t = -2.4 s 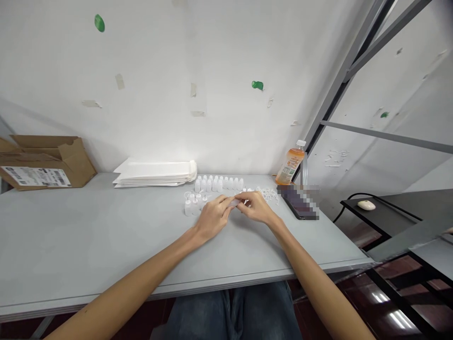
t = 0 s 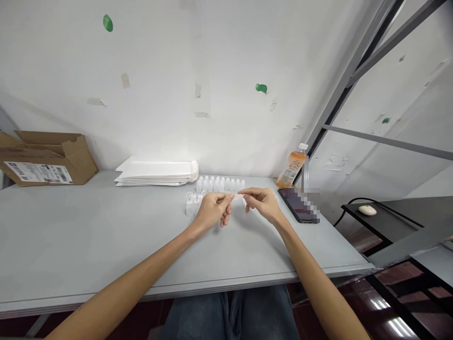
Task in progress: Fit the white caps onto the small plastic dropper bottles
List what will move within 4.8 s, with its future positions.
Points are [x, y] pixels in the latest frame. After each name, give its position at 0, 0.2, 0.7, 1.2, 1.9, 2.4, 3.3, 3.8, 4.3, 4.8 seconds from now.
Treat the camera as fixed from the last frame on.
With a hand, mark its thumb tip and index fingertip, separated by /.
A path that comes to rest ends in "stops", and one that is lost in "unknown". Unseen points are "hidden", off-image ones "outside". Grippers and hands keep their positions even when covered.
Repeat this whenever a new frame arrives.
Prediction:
small translucent dropper bottle: [231, 197] [231, 197] [231, 197] [235, 202] [236, 206] [232, 191] [228, 186] stops
left hand: [237, 194]/[229, 213] [236, 194]/[230, 211] [237, 196]/[229, 210] [240, 204]/[237, 215] [241, 206]/[244, 208] [230, 196]/[234, 187] [206, 188]/[205, 184] [193, 211]/[200, 195] [196, 213]/[193, 209] [195, 210]/[196, 205]
right hand: [244, 197]/[238, 196] [244, 193]/[241, 197] [242, 192]/[240, 196] [274, 184]/[271, 183] [280, 199]/[276, 196] [241, 188]/[235, 191] [231, 185]/[230, 185] [230, 186]/[228, 182] [230, 184]/[227, 182] [232, 181]/[230, 179]

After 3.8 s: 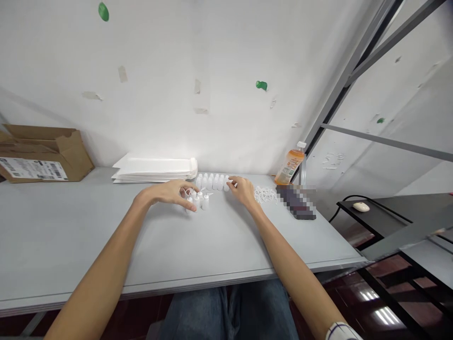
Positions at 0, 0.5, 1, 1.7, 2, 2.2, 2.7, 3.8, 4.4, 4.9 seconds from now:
small translucent dropper bottle: [205, 202] [205, 202] [205, 202] [206, 203] [213, 193] [214, 184] [212, 186] [206, 184] [207, 181] [211, 179]
white bottle cap: hidden hidden hidden [206, 195] [215, 187] [217, 179] [216, 184] [214, 178] [216, 175] [219, 175]
left hand: [193, 208]/[199, 192] [196, 210]/[193, 206] [195, 207]/[195, 202] [191, 206]/[192, 202] [197, 186]/[196, 178] [217, 189]/[214, 184] [219, 184]/[209, 197] [217, 173]/[214, 189] [216, 179]/[221, 173] [216, 182]/[218, 174]
right hand: [230, 183]/[227, 179] [229, 181]/[226, 180] [231, 179]/[229, 177] [212, 193]/[210, 196] [220, 182]/[221, 187] [220, 179]/[221, 184] [219, 178]/[220, 185] [229, 174]/[227, 178] [233, 168]/[229, 171] [230, 168]/[232, 176]

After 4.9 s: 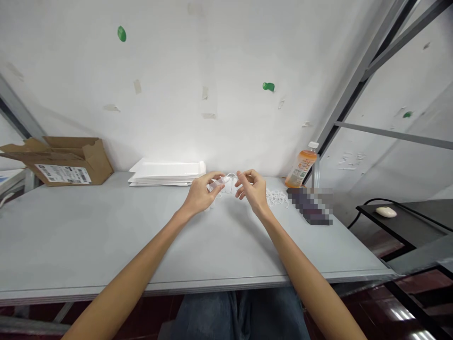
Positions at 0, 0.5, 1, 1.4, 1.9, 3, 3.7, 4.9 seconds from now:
left hand: [224, 185]/[226, 177] [228, 185]/[229, 182] [230, 183]/[230, 185] [225, 178]/[220, 181] [226, 184]/[222, 180] [225, 180]/[224, 183] [224, 184]/[225, 179] [224, 180]/[223, 177]
right hand: [238, 171]/[240, 179] [228, 178]/[230, 188] [228, 181]/[229, 187] [228, 182]/[227, 187] [230, 180]/[229, 184] [232, 176]/[234, 186] [231, 178]/[230, 185] [229, 183]/[228, 181]

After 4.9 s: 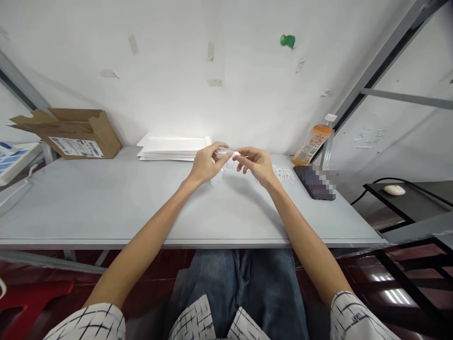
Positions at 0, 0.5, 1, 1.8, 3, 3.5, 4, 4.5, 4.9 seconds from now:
small translucent dropper bottle: [224, 153] [220, 149] [221, 152] [219, 148] [242, 173] [242, 172] [245, 170] [247, 174] [248, 176]
white bottle cap: [236, 155] [251, 149] [263, 177] [261, 180] hidden hidden hidden hidden hidden
left hand: [231, 153]/[230, 151] [226, 145]/[224, 151] [228, 149]/[226, 155] [227, 146]/[224, 150] [246, 175]/[249, 171] [248, 173]/[251, 172] [249, 172]/[252, 171] [250, 177]/[253, 176] [250, 178]/[249, 183]
right hand: [236, 156]/[235, 154] [252, 151]/[249, 149] [262, 181]/[266, 182] [265, 182]/[261, 184] [250, 176]/[248, 176] [254, 172]/[249, 175] [256, 170]/[252, 172] [259, 177]/[252, 175] [258, 179]/[253, 178]

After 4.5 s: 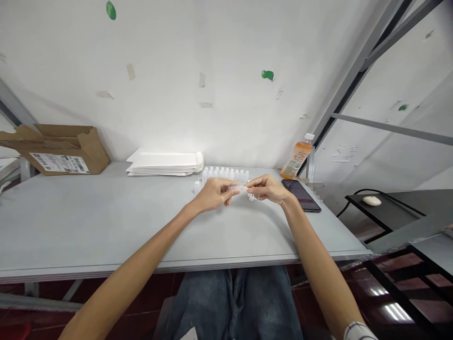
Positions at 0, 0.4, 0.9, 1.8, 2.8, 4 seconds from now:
small translucent dropper bottle: [237, 189] [238, 191] [238, 191] [234, 185] [232, 182] [239, 177]
left hand: [240, 192]/[243, 191] [240, 194]/[239, 198] [238, 194]/[235, 201] [234, 187]/[233, 192] [231, 185]/[234, 182] [205, 173]/[204, 177]
right hand: [248, 192]/[242, 190] [248, 194]/[243, 193] [248, 195]/[244, 193] [276, 170]/[275, 171] [263, 171]/[262, 178] [242, 175]/[241, 176]

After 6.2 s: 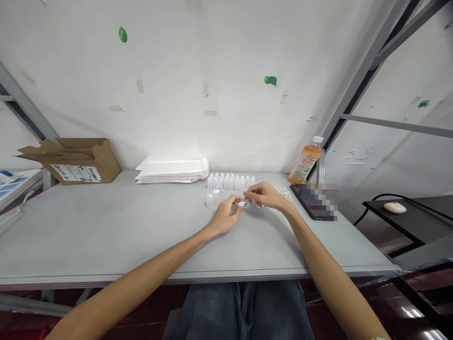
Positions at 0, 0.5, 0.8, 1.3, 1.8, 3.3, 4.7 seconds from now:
small translucent dropper bottle: [236, 204] [231, 203] [233, 201] [231, 192] hidden [229, 195] [232, 192]
white bottle cap: [242, 204] [237, 200] [238, 198] [237, 188] hidden [236, 191] [240, 189]
left hand: [242, 206]/[244, 203] [239, 200]/[239, 207] [238, 196]/[236, 208] [238, 189]/[241, 189] unknown
right hand: [244, 195]/[249, 203] [243, 199]/[237, 202] [242, 196]/[238, 200] [253, 188]/[248, 190] [242, 201]/[239, 206] [236, 187]/[241, 202] [240, 181]/[246, 197]

